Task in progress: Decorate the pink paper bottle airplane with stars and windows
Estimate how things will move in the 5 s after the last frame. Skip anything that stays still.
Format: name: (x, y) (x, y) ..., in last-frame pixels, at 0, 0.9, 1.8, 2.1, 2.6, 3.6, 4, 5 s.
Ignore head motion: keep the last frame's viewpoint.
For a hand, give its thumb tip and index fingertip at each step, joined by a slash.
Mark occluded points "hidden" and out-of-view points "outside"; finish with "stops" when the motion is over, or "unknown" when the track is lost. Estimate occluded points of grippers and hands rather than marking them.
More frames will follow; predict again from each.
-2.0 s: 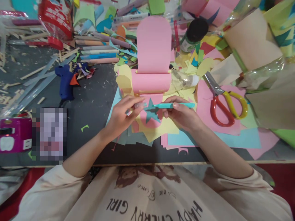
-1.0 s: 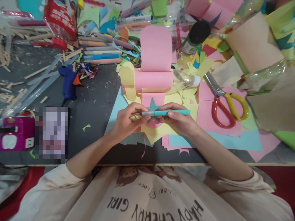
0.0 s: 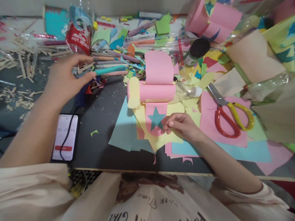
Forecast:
pink paper bottle airplane: (158, 92) (158, 92) (157, 96) (171, 88) (143, 110) (181, 87) (163, 95) (153, 92)
light green marker: hidden hidden (100, 58) (114, 65) (128, 92) (116, 98) (112, 99) (165, 122)
pale yellow paper sheet: (160, 132) (160, 132) (160, 132) (160, 132) (160, 132) (160, 132) (124, 119) (124, 113)
left hand: (102, 75)/(90, 63) (122, 51)/(124, 49) (95, 78)/(90, 72) (106, 69)/(104, 74) (119, 108)/(119, 114) unknown
right hand: (167, 123)/(167, 127) (173, 112)/(166, 126) (171, 101)/(170, 87) (182, 97)/(183, 104) (141, 134)/(134, 136) (185, 91)/(206, 75) (176, 95)/(191, 83) (164, 132)/(160, 126)

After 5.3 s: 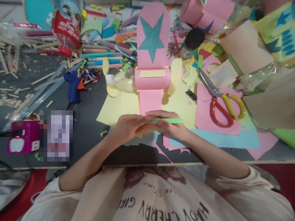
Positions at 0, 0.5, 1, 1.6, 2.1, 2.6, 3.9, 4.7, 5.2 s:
light green marker: (165, 121) (180, 106) (168, 107) (161, 106) (166, 105) (176, 104) (180, 109) (181, 110) (177, 115)
left hand: (147, 124)/(153, 119) (143, 119)/(148, 116) (147, 124)/(150, 123) (147, 123)/(149, 123) stops
right hand: (154, 119)/(145, 117) (171, 102)/(167, 104) (153, 107)/(154, 107) (148, 107)/(149, 110) (154, 106)/(156, 110) (163, 105)/(163, 107) (165, 105)/(165, 108) (167, 107)/(169, 112) (162, 111)/(163, 117)

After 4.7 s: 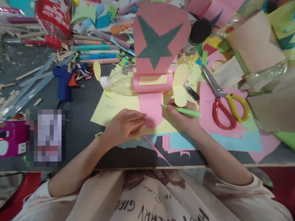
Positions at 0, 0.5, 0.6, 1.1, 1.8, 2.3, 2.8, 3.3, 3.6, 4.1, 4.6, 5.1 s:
light green marker: (182, 110) (178, 116) (175, 119) (166, 134) (171, 106) (168, 105) (167, 113) (166, 119) (172, 108) (170, 104) (172, 106) (179, 108)
left hand: (144, 125)/(146, 124) (144, 124)/(145, 124) (145, 123)/(144, 124) (141, 123)/(144, 123) (140, 120)/(143, 119) (140, 119)/(143, 119) (140, 119)/(144, 119) (139, 117)/(144, 117) stops
right hand: (167, 107)/(169, 113) (162, 112)/(163, 118) (160, 114)/(161, 120) (150, 127)/(149, 129) (158, 101)/(156, 100) (156, 103)/(155, 102) (155, 109)/(155, 115) (153, 116)/(156, 123) (158, 106)/(157, 109) (157, 102)/(157, 101) (158, 103)/(160, 106) (166, 110)/(172, 114)

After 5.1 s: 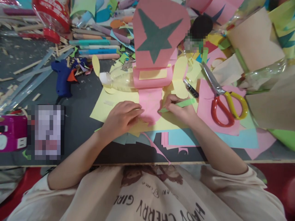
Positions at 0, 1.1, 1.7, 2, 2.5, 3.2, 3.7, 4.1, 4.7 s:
light green marker: (178, 105) (160, 106) (169, 111) (176, 112) (180, 112) (180, 103) (180, 107) (174, 102) (173, 101)
left hand: (139, 115)/(144, 113) (138, 113)/(143, 113) (138, 114)/(143, 114) (139, 114)/(143, 115) (139, 115)/(143, 114) (138, 114)/(145, 107) (140, 116)/(147, 109) (144, 119)/(149, 113) (144, 119)/(148, 113)
right hand: (165, 106)/(171, 111) (148, 107)/(146, 105) (156, 110)/(155, 116) (159, 114)/(160, 118) (165, 114)/(170, 121) (163, 100)/(162, 100) (158, 104)/(161, 108) (154, 103)/(161, 109) (156, 107)/(164, 110)

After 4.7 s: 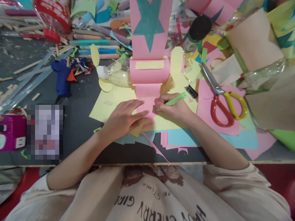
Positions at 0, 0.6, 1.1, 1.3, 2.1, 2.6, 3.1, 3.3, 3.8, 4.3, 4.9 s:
right hand: (155, 107)/(164, 110) (156, 101)/(157, 103) (153, 107)/(156, 111) (153, 107)/(156, 112) (156, 107)/(158, 111) (157, 106)/(159, 111) (157, 105)/(161, 109) (159, 100)/(162, 104) (157, 104)/(164, 109) (157, 104)/(165, 108) (157, 106)/(163, 110)

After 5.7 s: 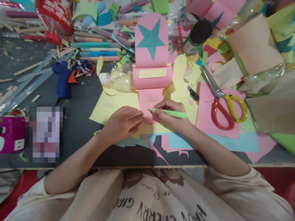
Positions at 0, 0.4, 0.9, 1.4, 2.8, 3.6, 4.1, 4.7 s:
light green marker: (169, 113) (168, 115) (171, 111) (169, 115) (170, 116) (170, 117) stops

